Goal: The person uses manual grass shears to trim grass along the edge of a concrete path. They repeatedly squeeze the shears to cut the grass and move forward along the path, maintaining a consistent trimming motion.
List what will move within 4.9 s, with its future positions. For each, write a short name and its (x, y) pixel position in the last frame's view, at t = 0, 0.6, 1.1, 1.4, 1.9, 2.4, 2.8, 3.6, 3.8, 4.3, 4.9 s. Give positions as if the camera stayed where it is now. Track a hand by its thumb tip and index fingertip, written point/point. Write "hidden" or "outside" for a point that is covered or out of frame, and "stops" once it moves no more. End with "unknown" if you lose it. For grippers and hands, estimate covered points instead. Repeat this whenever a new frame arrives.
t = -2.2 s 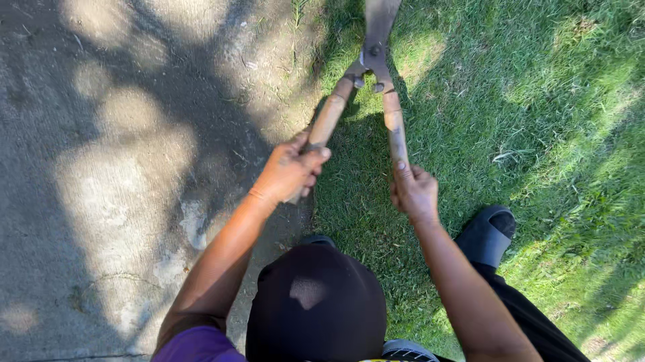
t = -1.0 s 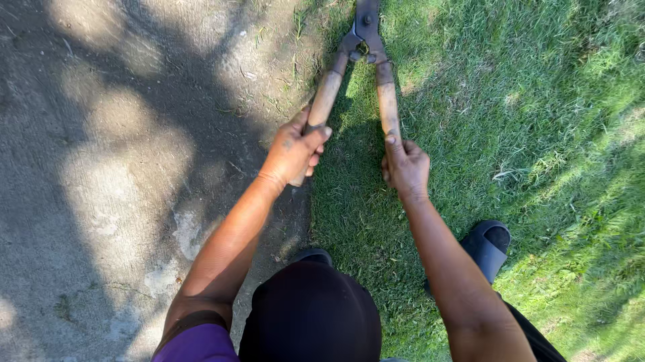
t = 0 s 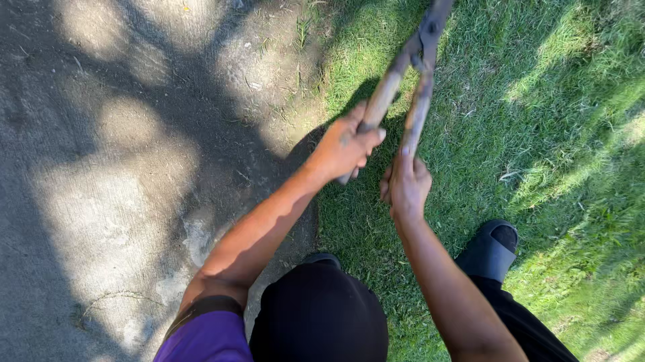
wooden-handled grass shears: (422, 47) (405, 48) (473, 86) (418, 69) (363, 53) (371, 74) (362, 44) (350, 38) (355, 5) (348, 45) (383, 59)
left hand: (380, 141)/(372, 112) (365, 140)/(357, 110) (408, 159)/(397, 123) (373, 151)/(361, 118) (337, 144)/(329, 113) (323, 165)/(318, 133) (336, 141)/(328, 113) (314, 135)/(308, 109) (338, 99)/(332, 77) (323, 143)/(321, 119) (351, 154)/(341, 124)
right hand: (404, 150)/(395, 166) (411, 151)/(406, 162) (441, 177)/(428, 190) (422, 167)/(414, 179) (406, 141)/(406, 149) (408, 162)/(409, 172) (393, 143)/(392, 158) (399, 128)/(402, 148) (390, 97)/(392, 120) (400, 140)/(407, 153) (420, 154)/(424, 160)

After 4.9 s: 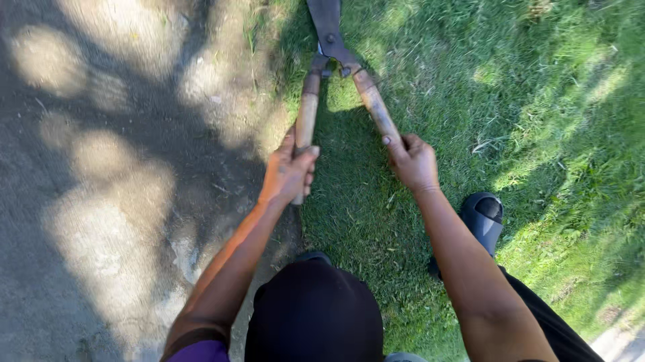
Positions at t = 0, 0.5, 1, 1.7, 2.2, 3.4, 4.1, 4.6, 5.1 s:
wooden-handled grass shears: (333, 52) (407, 92) (363, 67) (377, 27) (423, 55) outside outside outside outside
left hand: (316, 150)/(304, 122) (336, 173)/(331, 133) (324, 145)/(316, 117) (349, 120)/(333, 85) (379, 134)/(368, 99) (454, 77)/(424, 37) (563, 91)/(552, 42) (515, 75)/(490, 55) (544, 47)/(517, 34)
right hand: (388, 139)/(395, 145) (414, 179)/(417, 185) (400, 153)/(407, 155) (383, 125)/(388, 138) (401, 146)/(396, 160) (506, 76)/(516, 68) (561, 110)/(561, 117) (522, 82)/(516, 94) (540, 59)/(524, 76)

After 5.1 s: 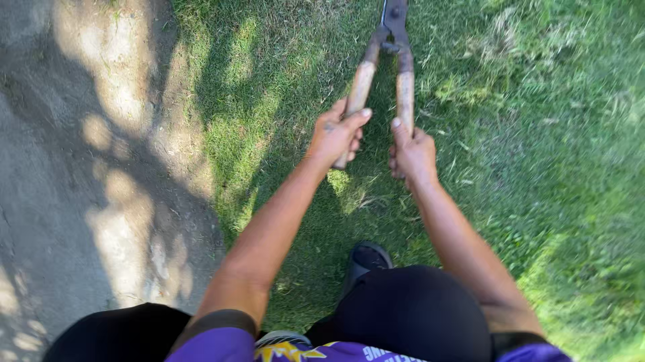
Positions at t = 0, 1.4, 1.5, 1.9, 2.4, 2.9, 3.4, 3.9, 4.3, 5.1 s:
wooden-handled grass shears: (392, 32) (394, 37) (407, 29) outside outside outside outside outside outside (370, 5)
left hand: (367, 121)/(361, 106) (357, 121)/(356, 111) (374, 115)/(374, 107) (360, 63)/(359, 45) (373, 42)/(374, 27) (383, 28)/(385, 16) (364, 31)/(366, 18) (367, 5)/outside (341, 91)/(333, 64) (333, 87)/(329, 66)
right hand: (391, 126)/(390, 139) (410, 132)/(412, 146) (407, 126)/(406, 143) (408, 74)/(410, 95) (426, 55)/(427, 76) (424, 47)/(421, 72) (408, 46)/(411, 69) (426, 26)/(428, 52) (403, 96)/(405, 111) (402, 94)/(403, 108)

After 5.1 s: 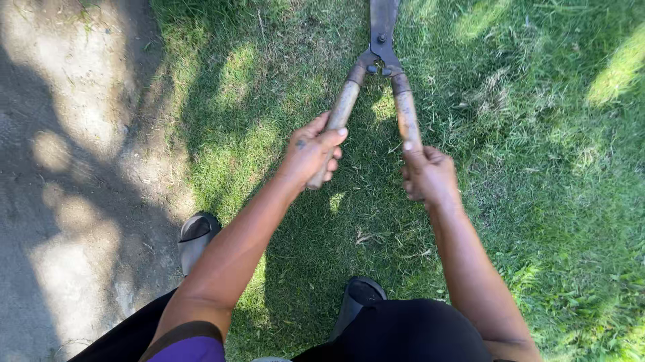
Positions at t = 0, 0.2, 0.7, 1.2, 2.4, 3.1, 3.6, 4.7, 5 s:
wooden-handled grass shears: (380, 54) (383, 52) (367, 25) (367, 8) (376, 2) (360, 76) (334, 75) (343, 85) (338, 71)
left hand: (342, 133)/(334, 107) (365, 134)/(358, 110) (346, 103)/(342, 85) (333, 81)/(328, 61) (333, 91)/(330, 74) (353, 105)/(339, 81) (329, 142)/(323, 140) (335, 152)/(332, 153) (330, 143)/(325, 144)
right hand: (407, 141)/(406, 151) (394, 142)/(393, 155) (389, 116)/(391, 130) (404, 94)/(402, 109) (412, 101)/(410, 112) (387, 117)/(390, 129) (354, 143)/(360, 152) (350, 144)/(357, 155) (354, 152)/(363, 153)

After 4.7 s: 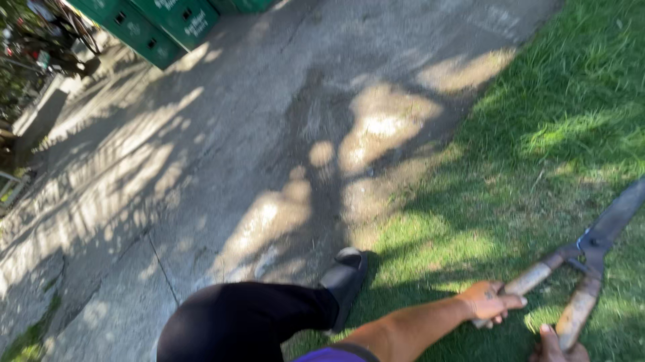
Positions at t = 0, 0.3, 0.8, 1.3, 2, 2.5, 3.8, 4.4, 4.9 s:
wooden-handled grass shears: (584, 253) (591, 239) outside outside (529, 217) (552, 205) (574, 183) (607, 172) (620, 166)
left hand: (530, 296)/(515, 291) (527, 284)/(514, 279) (584, 325)/(574, 311) (582, 244)/(573, 240) (435, 207)/(448, 213) (458, 208)/(469, 211) (489, 194)/(500, 198) (521, 183)/(525, 187) (538, 167)/(542, 171)
right hand: (541, 301)/(539, 315) (543, 311)/(550, 319) (589, 350)/(577, 359) (583, 275)/(561, 297) (472, 279)/(459, 286) (497, 271)/(485, 281) (526, 253)/(513, 261) (564, 239)/(546, 251) (585, 229)/(570, 240)

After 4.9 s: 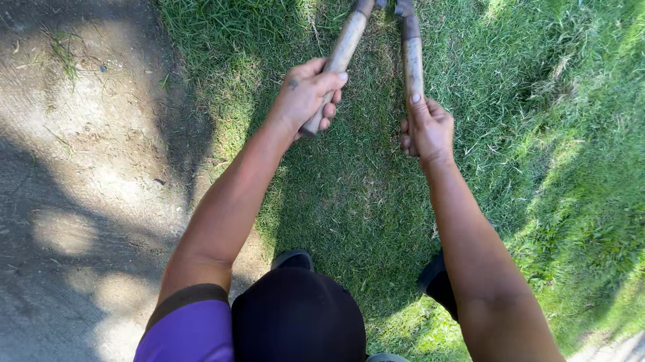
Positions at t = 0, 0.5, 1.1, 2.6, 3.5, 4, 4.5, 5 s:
wooden-handled grass shears: (391, 10) outside (405, 13) (368, 85) (357, 56) (366, 39) (368, 49) (346, 84)
left hand: (340, 79)/(342, 74) (352, 86)/(354, 79) (377, 41)/(376, 31) (311, 180)/(311, 147) (317, 153)/(312, 125) (325, 123)/(323, 98) (333, 97)/(331, 71) (301, 176)/(299, 143)
right hand: (411, 93)/(402, 105) (402, 100)/(394, 114) (431, 69)/(421, 81) (398, 177)/(392, 182) (383, 152)/(377, 160) (396, 127)/(388, 135) (401, 105)/(393, 116) (387, 168)/(382, 166)

